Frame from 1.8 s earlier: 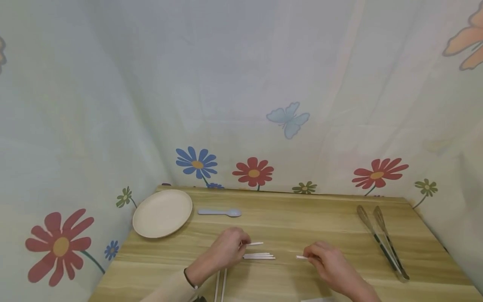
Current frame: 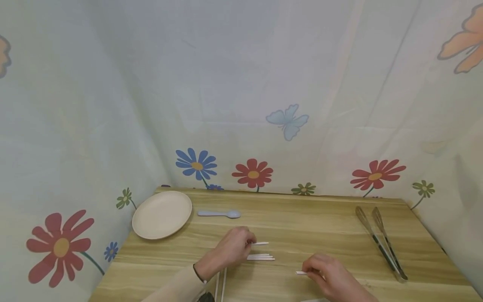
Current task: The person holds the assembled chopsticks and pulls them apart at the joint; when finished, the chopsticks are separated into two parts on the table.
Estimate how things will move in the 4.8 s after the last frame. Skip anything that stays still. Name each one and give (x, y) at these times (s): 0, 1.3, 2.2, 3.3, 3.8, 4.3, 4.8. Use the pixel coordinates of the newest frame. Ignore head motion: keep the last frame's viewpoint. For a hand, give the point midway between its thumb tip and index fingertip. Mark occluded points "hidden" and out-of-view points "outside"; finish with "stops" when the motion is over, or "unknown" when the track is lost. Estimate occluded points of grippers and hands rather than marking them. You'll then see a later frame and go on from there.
white chopstick tip half: (257, 243) (260, 252) (260, 252) (259, 253) (258, 253) stops
white chopstick handle half: (306, 273) (308, 279) (309, 281) (309, 281) stops
left hand: (248, 242) (251, 248) (250, 249) (250, 251) (249, 249) (245, 249) (244, 256)
right hand: (297, 270) (300, 276) (300, 277) stops

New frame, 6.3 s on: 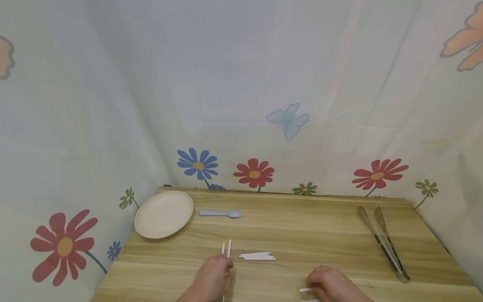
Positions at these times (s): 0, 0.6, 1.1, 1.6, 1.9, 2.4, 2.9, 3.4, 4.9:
white chopstick tip half: (224, 294) (224, 292) (225, 291) (224, 290) (224, 289) (224, 288) (223, 285) (223, 274) (236, 251)
white chopstick handle half: (229, 250) (229, 253) (228, 253) (229, 252) (229, 252) (229, 253) (228, 253) (235, 246) (260, 239)
left hand: (229, 269) (223, 273) (223, 274) (222, 272) (222, 272) (223, 271) (220, 271) (222, 265) (235, 247)
right hand: (301, 285) (300, 289) (301, 290) (303, 292) (302, 293) (302, 294) (302, 293) (300, 287) (282, 255)

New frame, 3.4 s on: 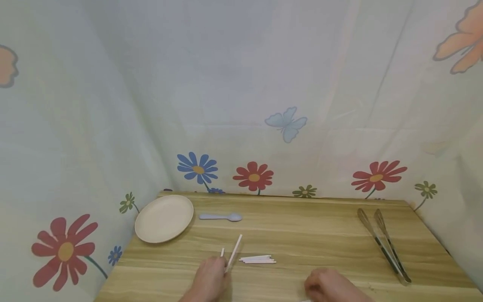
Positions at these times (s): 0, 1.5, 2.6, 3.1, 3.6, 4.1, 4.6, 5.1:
white chopstick tip half: (223, 278) (236, 253) (255, 247) (259, 250) (249, 245) (239, 241) (244, 241) (246, 242)
white chopstick handle half: (235, 249) (260, 242) (276, 247) (280, 250) (296, 250) (311, 249) (312, 253) (313, 259)
left hand: (222, 269) (235, 250) (256, 244) (259, 246) unknown
right hand: (301, 290) (281, 258) (271, 247) (275, 245) unknown

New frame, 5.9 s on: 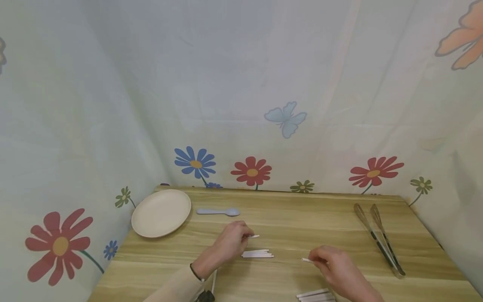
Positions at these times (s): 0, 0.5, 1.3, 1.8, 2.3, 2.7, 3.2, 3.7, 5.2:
white chopstick tip half: (250, 237) (252, 241) (254, 244) (254, 245) (253, 246) (253, 248) (253, 248) (252, 249) (249, 249)
white chopstick handle half: (312, 261) (315, 267) (316, 272) (315, 276) (315, 276) (315, 277) (313, 278) (312, 280) (310, 281)
left hand: (246, 234) (249, 237) (251, 242) (250, 243) (249, 244) (249, 245) (248, 246) (247, 246) (242, 246)
right hand: (304, 259) (306, 265) (308, 271) (306, 273) (306, 273) (306, 273) (305, 276) stops

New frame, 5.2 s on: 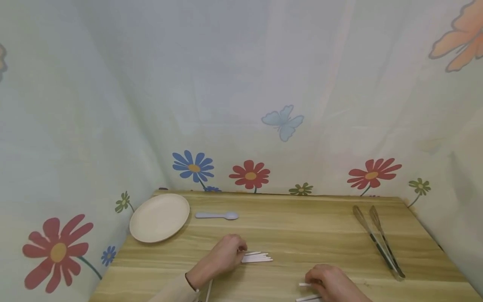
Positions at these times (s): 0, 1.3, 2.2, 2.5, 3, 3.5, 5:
white chopstick handle half: (309, 284) (309, 286) (307, 289) (308, 290) (308, 291) (307, 293) (307, 296)
left hand: (240, 249) (225, 260) (216, 268) (214, 267) (211, 270) stops
right hand: (300, 281) (300, 283) (298, 285) (298, 286) (298, 287) (298, 288) (299, 291)

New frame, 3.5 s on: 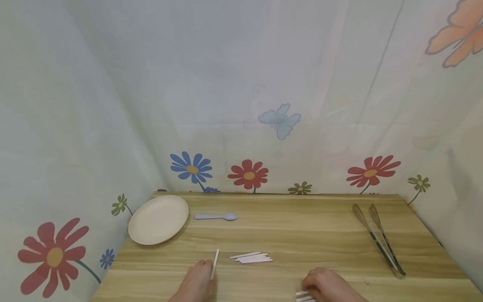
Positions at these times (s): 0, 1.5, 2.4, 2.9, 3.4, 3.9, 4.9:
white chopstick tip half: (210, 286) (210, 285) (214, 273) (225, 258) (237, 248) (250, 244) (259, 240)
white chopstick handle half: (215, 261) (217, 261) (229, 254) (244, 248) (257, 241) (274, 244) (282, 241)
left hand: (210, 273) (209, 274) (217, 264) (227, 252) (239, 245) (249, 242) (259, 239)
right hand: (298, 288) (299, 291) (295, 281) (286, 259) (277, 248) (271, 242) (273, 239)

